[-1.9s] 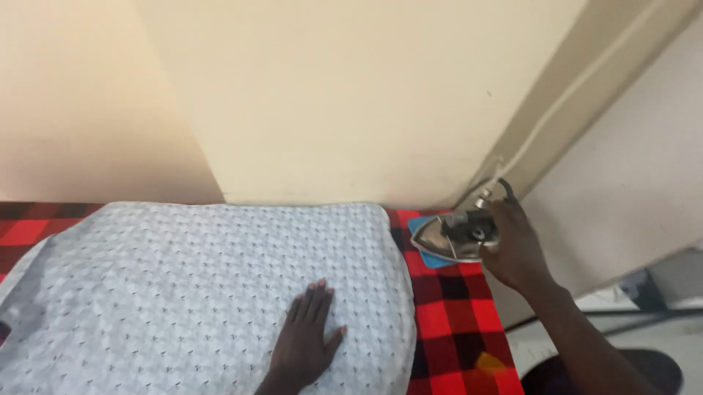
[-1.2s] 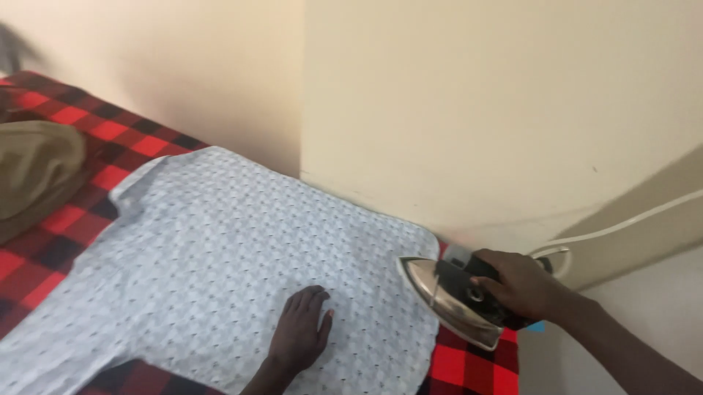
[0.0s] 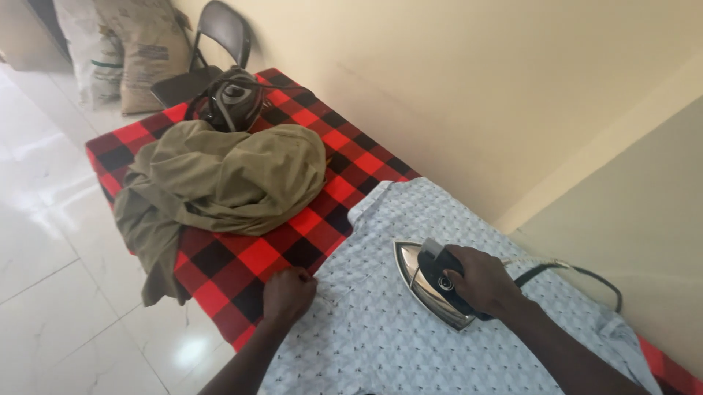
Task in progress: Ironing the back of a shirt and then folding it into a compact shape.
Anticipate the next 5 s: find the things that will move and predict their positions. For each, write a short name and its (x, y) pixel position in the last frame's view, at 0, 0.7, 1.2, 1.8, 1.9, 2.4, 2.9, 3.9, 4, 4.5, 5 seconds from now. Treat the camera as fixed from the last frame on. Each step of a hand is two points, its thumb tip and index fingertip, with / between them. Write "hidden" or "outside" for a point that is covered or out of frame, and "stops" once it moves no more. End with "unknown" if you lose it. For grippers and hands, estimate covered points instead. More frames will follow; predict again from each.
chrome iron with black handle: (439, 281) (395, 275) (402, 301) (412, 320) (431, 330) (509, 380) outside outside outside outside outside
light blue patterned shirt: (423, 307) (442, 302) (452, 304) (451, 322) (451, 322) (451, 322) (450, 315) (443, 315) stops
left hand: (314, 281)/(311, 284) (317, 265)/(314, 267) (319, 271)/(311, 277) (350, 347)/(338, 314) (348, 350)/(338, 317) (348, 349)/(334, 314) outside (396, 394)/(384, 358) outside/(377, 357) outside/(432, 369) outside
right hand: (444, 268)/(446, 248) (404, 270)/(397, 244) (416, 305)/(400, 276) (420, 312)/(413, 284) (443, 324)/(432, 295) (520, 374)/(520, 339) outside/(496, 374) outside outside outside outside

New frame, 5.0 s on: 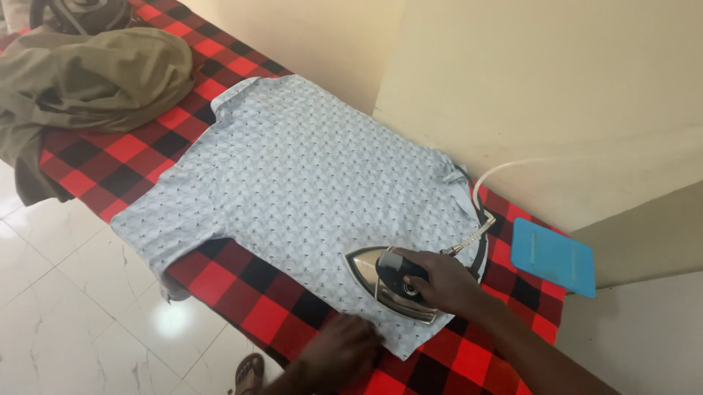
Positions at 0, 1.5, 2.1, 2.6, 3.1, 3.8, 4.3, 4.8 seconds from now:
chrome iron with black handle: (398, 282) (430, 260) (447, 268) (417, 253) (359, 215) (293, 166) (268, 137) (260, 135)
light blue patterned shirt: (319, 197) (319, 197) (319, 197) (319, 197) (319, 197) (319, 197) (330, 184) (312, 169)
left hand: (377, 352)/(384, 343) (345, 274)/(330, 239) (347, 273)/(330, 238) (303, 235)/(280, 205) (305, 232)/(280, 202) (220, 177)/(205, 153) (217, 147)/(210, 153) (200, 137)/(200, 145)
right hand: (406, 278)/(392, 247) (434, 249)/(446, 225) (454, 263)/(452, 235) (421, 245)/(424, 223) (363, 206)/(360, 184) (291, 152)/(301, 132) (264, 120)/(278, 104) (257, 122)/(269, 103)

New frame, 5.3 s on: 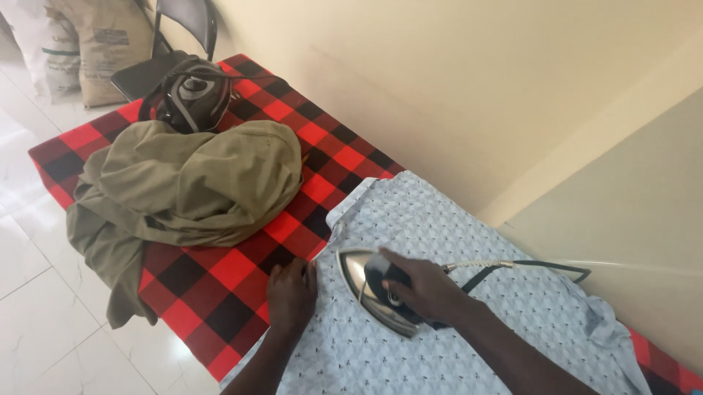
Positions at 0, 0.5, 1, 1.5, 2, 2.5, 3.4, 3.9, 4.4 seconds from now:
chrome iron with black handle: (382, 289) (364, 327) (390, 362) (353, 324) (361, 342) outside outside outside outside
light blue patterned shirt: (434, 307) (439, 319) (453, 341) (436, 306) (435, 311) (442, 328) (453, 354) stops
left hand: (313, 263)/(307, 274) (346, 387)/(320, 353) (306, 335)/(288, 319) (280, 302)/(281, 306) (276, 301)/(275, 306) outside outside outside outside
right hand: (386, 281)/(380, 246) (363, 321)/(350, 283) (390, 347)/(382, 308) (352, 311)/(358, 289) (365, 328)/(365, 309) (427, 386)/(424, 370) outside outside outside

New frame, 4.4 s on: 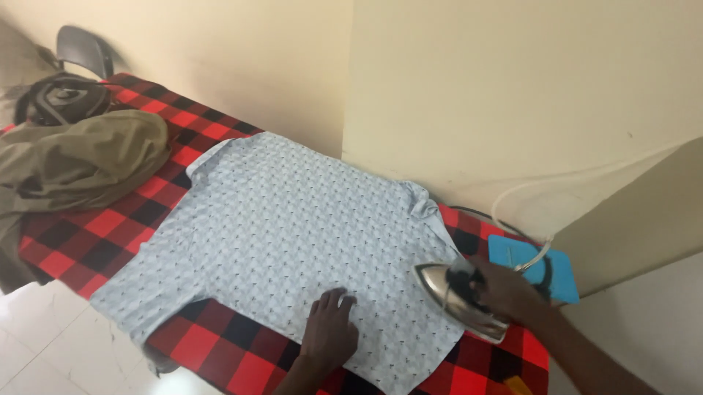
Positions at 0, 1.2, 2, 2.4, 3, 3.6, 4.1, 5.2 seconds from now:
chrome iron with black handle: (464, 296) (545, 267) stops
light blue patterned shirt: (302, 247) (311, 236) (300, 224) (294, 231) (297, 250) (297, 250) (285, 255) (332, 237)
left hand: (350, 324)/(356, 301) (298, 200)/(285, 182) (241, 164)/(232, 158) (218, 181)/(211, 185) (307, 245)/(311, 227) (347, 335)/(343, 335) (320, 349)/(331, 352) (359, 187)/(363, 178)
right hand: (472, 290)/(467, 268) (430, 251)/(456, 256) (414, 254)/(414, 255) (422, 276)/(415, 274) (446, 292)/(466, 292) (350, 375)/(359, 325) (375, 330)/(380, 321) (474, 226)/(480, 237)

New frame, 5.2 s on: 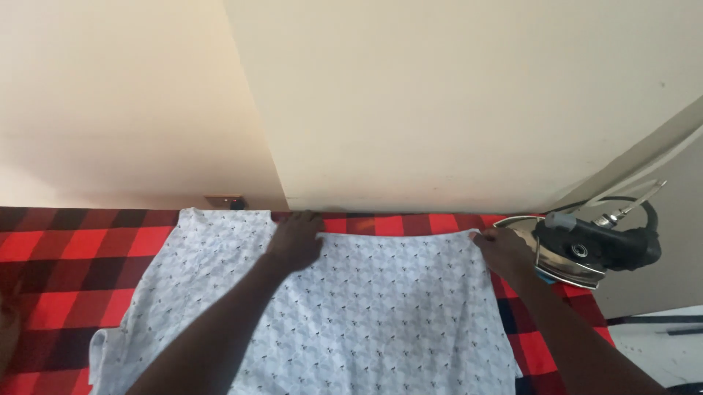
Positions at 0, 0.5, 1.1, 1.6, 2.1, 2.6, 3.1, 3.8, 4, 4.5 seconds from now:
light blue patterned shirt: (319, 318) (325, 314) (304, 311) (284, 318) (279, 321) (282, 335) (295, 336) (292, 345) stops
left hand: (322, 239)/(321, 222) (287, 221)/(281, 219) (181, 247)/(155, 254) (152, 256)/(143, 277) (225, 267)/(219, 261) (382, 323)/(375, 302) (412, 320)/(389, 283) (428, 336)/(403, 299) stops
right hand: (472, 232)/(478, 237) (470, 219)/(476, 228) (329, 278)/(325, 256) (327, 263)/(329, 236) (290, 280)/(304, 248) (471, 307)/(473, 283) (496, 351)/(506, 358) (511, 370)/(494, 344) (452, 366)/(450, 318) (431, 316)/(434, 279)

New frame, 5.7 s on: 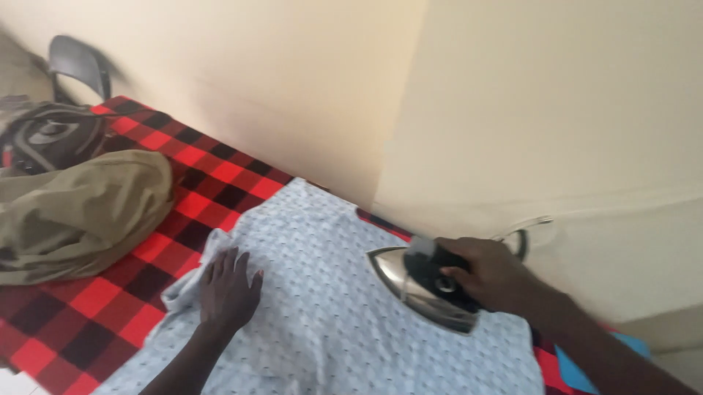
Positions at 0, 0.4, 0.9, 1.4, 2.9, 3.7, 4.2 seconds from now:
chrome iron with black handle: (431, 283) (310, 263) (280, 256) (272, 261) (309, 249) (295, 248) (365, 264)
light blue patterned shirt: (330, 313) (315, 298) (302, 280) (306, 282) (324, 287) (333, 295) (330, 289)
left hand: (259, 273)/(246, 254) (227, 253)/(216, 259) (216, 240)/(204, 253) (216, 240)/(208, 252) (244, 227)/(238, 226) (232, 237)/(229, 231) (322, 268)/(315, 243)
right hand: (440, 268)/(433, 248) (316, 256)/(309, 233) (289, 250)/(284, 229) (279, 255)/(273, 237) (311, 240)/(316, 218) (286, 228)/(296, 217) (362, 243)/(368, 234)

